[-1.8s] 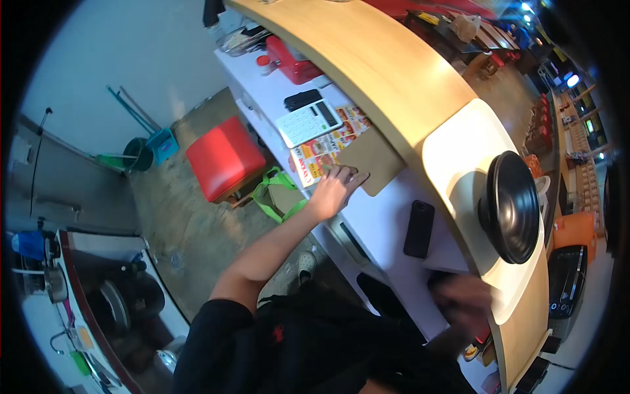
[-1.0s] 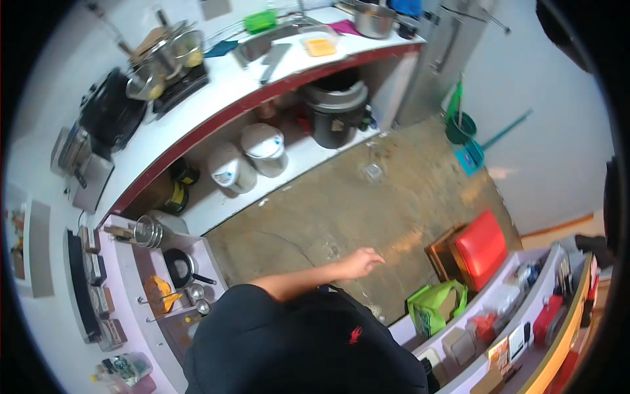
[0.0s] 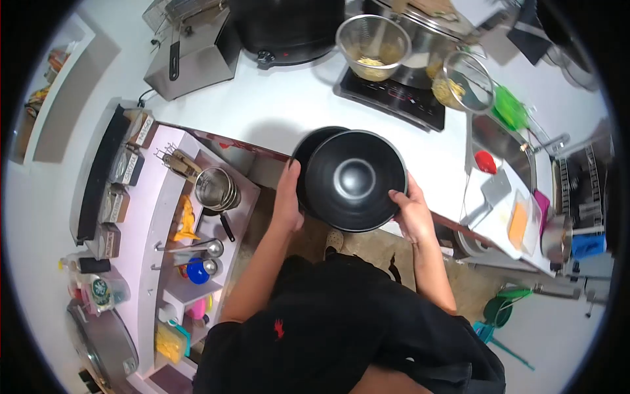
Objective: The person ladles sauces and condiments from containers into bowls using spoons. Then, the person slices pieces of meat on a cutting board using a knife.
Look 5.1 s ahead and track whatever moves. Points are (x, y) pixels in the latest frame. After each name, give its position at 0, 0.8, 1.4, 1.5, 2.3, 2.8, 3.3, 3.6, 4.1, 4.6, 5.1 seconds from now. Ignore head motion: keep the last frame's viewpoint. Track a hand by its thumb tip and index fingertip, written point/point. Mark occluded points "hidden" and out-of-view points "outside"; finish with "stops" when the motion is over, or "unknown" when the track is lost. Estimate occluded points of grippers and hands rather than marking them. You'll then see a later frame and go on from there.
black bowl: (317, 163) (310, 118) stops
black bowl: (356, 180) (389, 149) (392, 143) stops
clear plastic sauce container: (116, 204) (116, 204) (116, 204) (116, 204) (120, 208) (125, 219) (133, 225) (129, 221) stops
translucent plastic container lid: (108, 202) (108, 202) (108, 202) (108, 202) (113, 207) (120, 218) (103, 204) (114, 195) (124, 194) (126, 188) (126, 188)
metal ladle: hidden hidden hidden hidden (123, 196) (137, 212) (127, 220) stops
left hand: (288, 163)/(303, 158) (283, 122)/(282, 121) (135, 195)/(129, 186) (102, 212)/(95, 203) (80, 210)/(76, 203) (110, 242)/(114, 238) (91, 220)/(93, 221) (100, 197)/(104, 199) (101, 219)/(104, 220) (162, 376)/(163, 374) outside
right hand: (391, 193)/(391, 169) (413, 168)/(412, 152) (257, 147)/(258, 136) (179, 189)/(176, 175) (111, 200)/(113, 197) (124, 215)/(128, 211) (149, 227)/(145, 214) (157, 196)/(152, 190) (148, 198)/(136, 189) (93, 202)/(86, 193) (134, 340)/(126, 339)

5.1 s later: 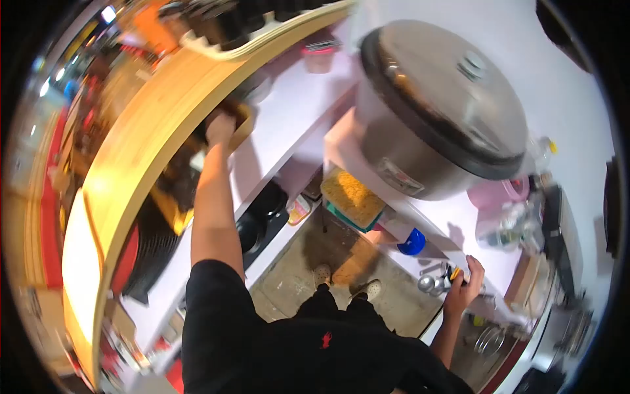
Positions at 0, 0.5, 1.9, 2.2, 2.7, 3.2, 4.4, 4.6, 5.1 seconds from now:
black bowl: outside outside (517, 381) (526, 348) (528, 346) (534, 342) (541, 341) stops
left hand: (235, 116)/(229, 119) (292, 155)/(297, 156) (547, 282)/(546, 277) (540, 303)/(539, 300) (544, 287)/(542, 284) (543, 285)/(535, 287) (551, 324)/(551, 319) (545, 340)/(542, 335) (541, 350)/(542, 341)
right hand: (463, 274)/(469, 259) (457, 346)/(470, 339) (502, 393)/(507, 388) (511, 367)/(519, 358) (521, 364)/(524, 353) (531, 360)/(531, 350) (534, 359)/(537, 349) (536, 357)/(541, 346) (529, 363)/(534, 352)

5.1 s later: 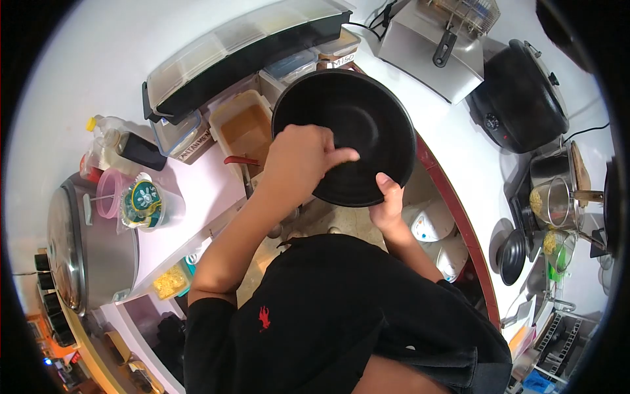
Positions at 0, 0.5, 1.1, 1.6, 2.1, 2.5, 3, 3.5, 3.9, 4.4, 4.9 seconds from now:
black bowl: (345, 137) (372, 132) (357, 133) (337, 135) (339, 130) (333, 128) (357, 134) (355, 134) (355, 136) (310, 134) (434, 154)
red plastic soup spoon: (242, 161) (242, 161) (242, 161) (242, 161) (242, 161) (242, 161) (249, 161) (255, 160) (246, 151) (239, 121) (448, 149)
left hand: (352, 150)/(325, 148) (373, 207)/(382, 154) (370, 203)/(371, 149) (333, 176)/(359, 135) (352, 194)/(357, 151) (375, 213)/(381, 163) (243, 159)/(239, 160) (225, 154)/(228, 160) (209, 147)/(213, 152) (189, 123)/(198, 128) (408, 157)/(427, 150)
right hand: (381, 174)/(372, 148) (425, 165)/(406, 133) (408, 159)/(380, 135) (395, 160)/(370, 130) (395, 153)/(366, 126) (395, 155)/(372, 122) (403, 144)/(381, 128) (400, 140)/(377, 126) (399, 138)/(380, 124) (362, 126)/(338, 120) (460, 176)/(452, 171)

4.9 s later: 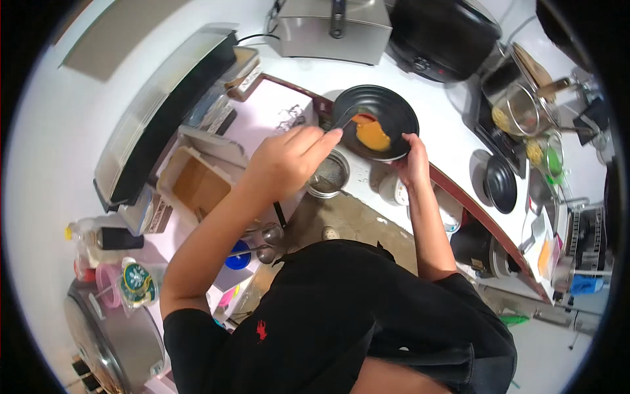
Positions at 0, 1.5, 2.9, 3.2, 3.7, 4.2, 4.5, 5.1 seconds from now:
black bowl: (375, 122) (422, 115) stops
black bowl: (500, 183) (377, 123) (273, 148) (266, 150) (217, 169) (394, 117) (482, 156) (482, 158)
translucent plastic container lid: (214, 147) (214, 147) (214, 147) (214, 147) (214, 147) (214, 147) (225, 160) (190, 174)
red plastic soup spoon: (360, 119) (361, 100) (196, 204) (187, 202) (191, 175) (377, 124) (471, 155) (475, 157)
left hand: (323, 148)/(336, 132) (310, 65)/(313, 71) (161, 211)/(168, 212) (148, 214)/(155, 213) (163, 217)/(163, 208) (337, 116)/(340, 88) (223, 111)/(205, 107) (167, 178)/(154, 184)
right hand: (403, 133)/(395, 131) (416, 137)/(399, 129) (303, 135)/(294, 131) (291, 137)/(284, 133) (245, 147)/(228, 161) (433, 134)/(419, 130) (494, 175)/(487, 170) (489, 179)/(482, 176)

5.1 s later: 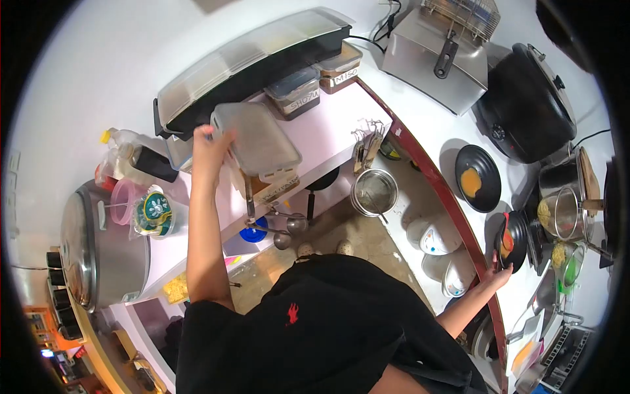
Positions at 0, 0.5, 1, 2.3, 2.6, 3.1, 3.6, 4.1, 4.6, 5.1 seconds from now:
clear plastic sauce container: (264, 171) (261, 159) (260, 152) (252, 126) stops
translucent plastic container lid: (256, 138) (258, 149) (254, 143) (246, 117) stops
metal ladle: (249, 199) (249, 199) (245, 197) (234, 142) (229, 138) stops
long clear condiment caddy lid: (248, 55) (248, 55) (248, 55) (248, 55) (247, 54) (244, 31) (232, 30) (240, 26) (220, 42) (220, 42)
left hand: (234, 132)/(218, 131) (231, 164)/(219, 161) (228, 160)/(216, 150) (204, 90)/(205, 75) (199, 92)/(209, 75) (178, 57)/(194, 39) (176, 48)/(181, 43) (170, 64)/(176, 50) (180, 131)/(165, 132) (163, 136)/(157, 132)
right hand: (511, 262)/(506, 257) (473, 202)/(495, 196) (273, 184)/(275, 140) (259, 123)/(257, 101) (256, 119)/(254, 100) (237, 87)/(229, 70) (241, 87)/(232, 77) (343, 121)/(352, 98) (492, 208)/(497, 212) (477, 195)/(477, 189)

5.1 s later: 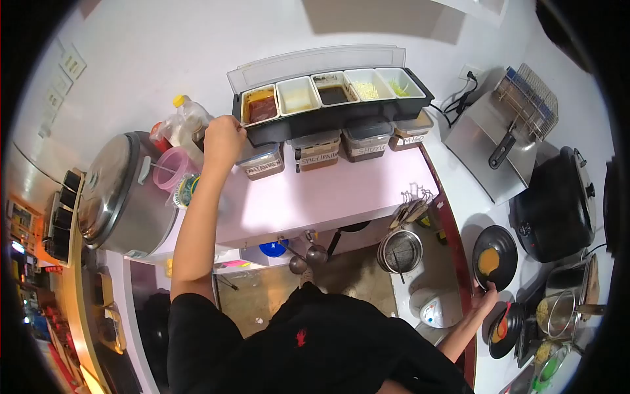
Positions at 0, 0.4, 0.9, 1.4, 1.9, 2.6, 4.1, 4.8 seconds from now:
black bowl: (494, 258) (433, 195) (330, 146) (296, 146) (292, 146) (286, 129) (487, 254) (505, 280)
small metal spoon: hidden (253, 108) (243, 103) (243, 115) (249, 120) (242, 112) (472, 240) (499, 263)
left hand: (240, 129)/(235, 123) (243, 106)/(243, 104) (232, 107)/(233, 105) (237, 115)/(234, 117) (229, 118)/(232, 121) (222, 111)/(226, 114) (446, 245)/(459, 241) (490, 255)/(489, 252)
right hand: (489, 280)/(491, 275) (444, 234)/(452, 217) (364, 184)/(370, 164) (335, 168)/(331, 148) (330, 164)/(322, 145) (327, 145)/(318, 130) (476, 285)/(488, 267) (498, 299)/(497, 292)

